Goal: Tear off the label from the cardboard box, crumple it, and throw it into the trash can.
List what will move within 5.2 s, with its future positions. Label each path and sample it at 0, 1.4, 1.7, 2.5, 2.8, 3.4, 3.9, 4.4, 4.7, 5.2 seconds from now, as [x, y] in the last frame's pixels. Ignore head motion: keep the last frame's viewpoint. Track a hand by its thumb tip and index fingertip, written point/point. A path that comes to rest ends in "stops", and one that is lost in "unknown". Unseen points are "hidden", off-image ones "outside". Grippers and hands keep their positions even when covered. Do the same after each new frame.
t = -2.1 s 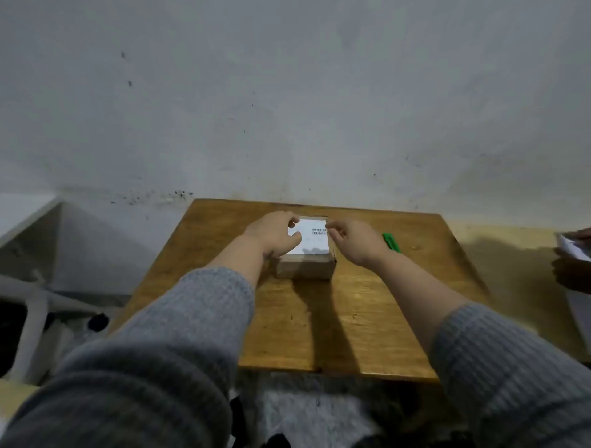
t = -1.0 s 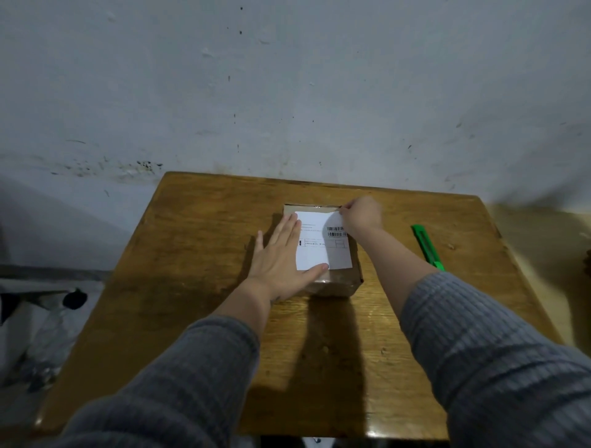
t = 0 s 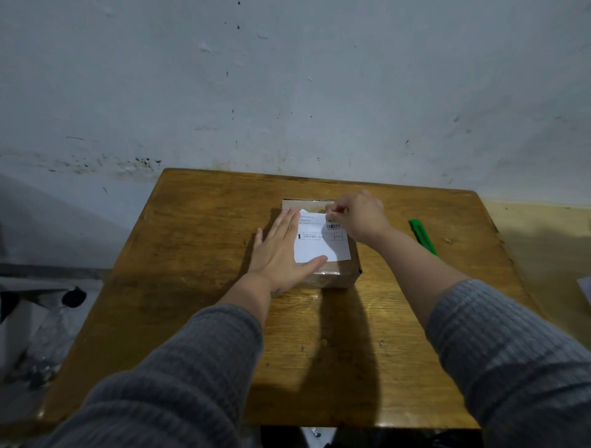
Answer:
white shipping label: [321, 238] [392, 269] [470, 366] outside outside outside outside outside outside outside
brown cardboard box: [320, 247] [302, 232] stops
left hand: [325, 254]/[297, 207] [399, 243]/[400, 245] [483, 335]/[483, 345] outside [543, 433]/[544, 430] outside outside outside outside outside
right hand: [327, 211]/[327, 214] [409, 245]/[404, 229] [488, 342]/[493, 344] outside outside outside outside outside outside outside

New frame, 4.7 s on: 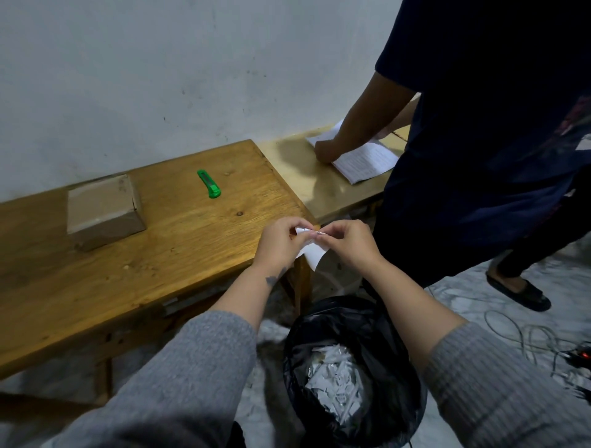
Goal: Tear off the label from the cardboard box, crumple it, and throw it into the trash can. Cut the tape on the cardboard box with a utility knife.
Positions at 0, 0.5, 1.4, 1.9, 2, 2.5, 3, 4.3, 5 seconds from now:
white shipping label: [312, 250] [321, 257] [321, 266] [375, 328] [374, 339] hidden hidden hidden hidden
brown cardboard box: [104, 212] [104, 212] [104, 212] [104, 212] [104, 212] [104, 212] [104, 212] [117, 213] [122, 213]
green utility knife: [210, 183] [210, 183] [210, 183] [210, 183] [210, 183] [210, 183] [210, 183] [179, 180] [105, 166]
left hand: [317, 230]/[316, 230] [325, 234]/[325, 240] [316, 246]/[321, 248] [372, 313]/[373, 308] [373, 325]/[371, 321] [352, 318]/[357, 315] [246, 232]/[249, 228] [114, 200]/[108, 187] [107, 198]/[81, 187]
right hand: [313, 233]/[314, 238] [322, 239]/[326, 246] [393, 269]/[390, 269] [380, 315]/[380, 314] [379, 324]/[378, 324] [366, 326]/[366, 323] [264, 229]/[264, 226] [184, 189]/[187, 179] [117, 165]/[106, 159]

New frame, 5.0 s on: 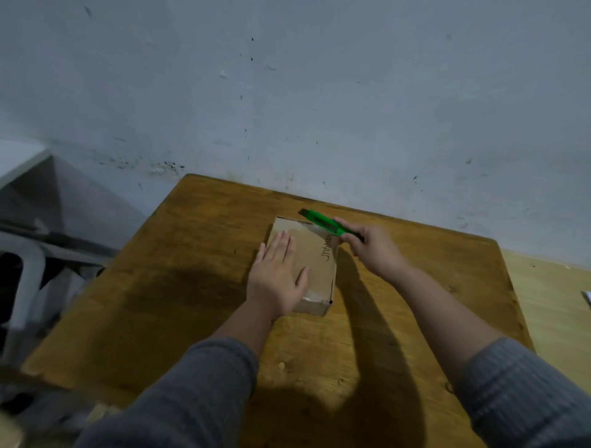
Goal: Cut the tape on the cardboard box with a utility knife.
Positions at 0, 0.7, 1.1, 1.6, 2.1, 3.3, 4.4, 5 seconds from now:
green utility knife: [329, 224] [305, 221] [334, 226] [349, 229] [321, 290] [308, 296] [342, 302] [319, 293]
left hand: [308, 262]/[291, 229] [306, 267]/[289, 238] [307, 263]/[289, 230] [308, 264]/[290, 230] [273, 300]/[278, 246] [272, 300]/[277, 247] [293, 302]/[296, 250] [279, 303]/[282, 247]
right hand: [342, 233]/[333, 215] [322, 221]/[309, 210] [351, 226]/[339, 214] [359, 234]/[351, 218] [327, 300]/[324, 279] [317, 301]/[309, 280] [363, 306]/[351, 285] [340, 297]/[331, 276]

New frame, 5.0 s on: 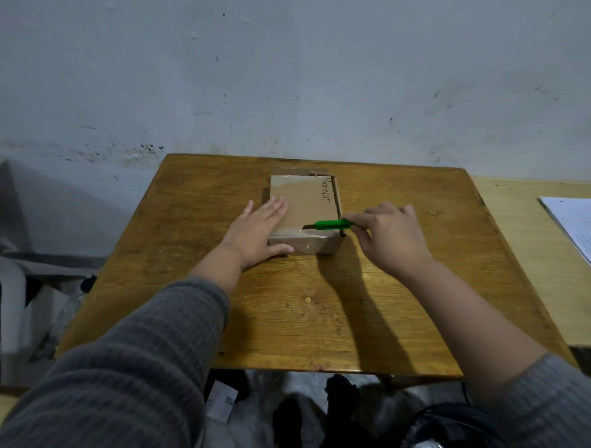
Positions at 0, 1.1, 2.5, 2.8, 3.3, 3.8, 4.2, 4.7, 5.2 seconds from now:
green utility knife: [333, 224] [304, 229] [346, 218] [344, 226] [363, 226] [363, 221] [347, 226] [374, 219] [395, 205]
left hand: [295, 246]/[287, 197] [290, 247]/[286, 198] [317, 244]/[314, 196] [318, 245]/[314, 196] [317, 244]/[313, 196] [322, 234]/[314, 196] [321, 237]/[312, 197] [322, 235]/[312, 197] [329, 215]/[315, 185]
right hand: [354, 221]/[341, 207] [319, 226]/[311, 210] [366, 213]/[352, 202] [362, 220]/[349, 211] [382, 217]/[369, 210] [385, 217]/[372, 206] [367, 217]/[352, 210] [391, 219]/[379, 207] [395, 219]/[404, 202]

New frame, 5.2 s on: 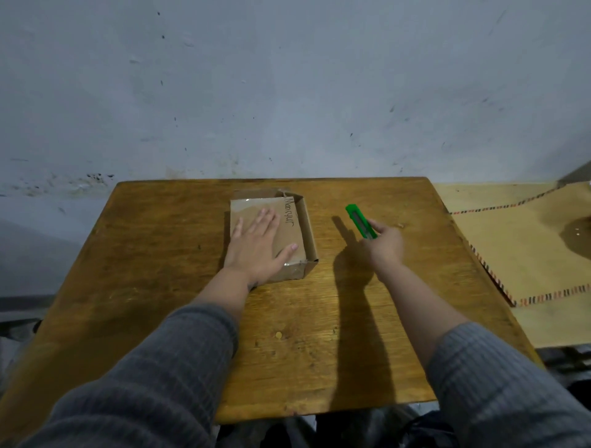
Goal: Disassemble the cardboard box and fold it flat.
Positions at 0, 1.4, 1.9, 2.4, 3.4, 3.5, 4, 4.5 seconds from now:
brown cardboard box: [272, 235] [252, 241] [253, 241] [264, 241] [274, 240] [273, 242] [279, 281] [288, 306]
green utility knife: [361, 223] [367, 233] stops
left hand: [294, 241]/[278, 209] [265, 245]/[253, 213] [264, 245]/[253, 212] [265, 246]/[253, 212] [255, 240]/[249, 212] [248, 243]/[235, 215] [228, 292]/[226, 258] [234, 318]/[234, 280]
right hand: [363, 238]/[370, 219] [308, 264]/[302, 254] [282, 249]/[279, 238] [333, 249]/[334, 237] [319, 214]/[310, 204] [328, 224]/[320, 214] [337, 293]/[336, 280] [327, 304]/[320, 287]

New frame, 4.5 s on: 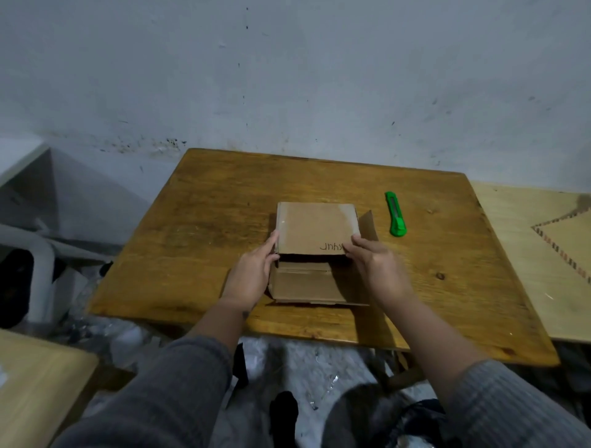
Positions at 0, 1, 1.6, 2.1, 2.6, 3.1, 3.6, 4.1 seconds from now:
brown cardboard box: [318, 252] [318, 246] [319, 230] [318, 228] [318, 237] [314, 238] stops
left hand: [273, 255]/[277, 223] [282, 239]/[273, 221] [282, 239]/[276, 214] [280, 241]/[275, 216] [283, 249]/[270, 224] [261, 252]/[254, 222] [233, 257]/[226, 238] [289, 217]/[275, 192]
right hand: [351, 255]/[347, 242] [359, 223]/[368, 197] [355, 181]/[358, 162] [343, 172]/[354, 147] [291, 283]/[304, 253] [294, 283]/[304, 251] [295, 283]/[304, 251] [325, 230]/[326, 204]

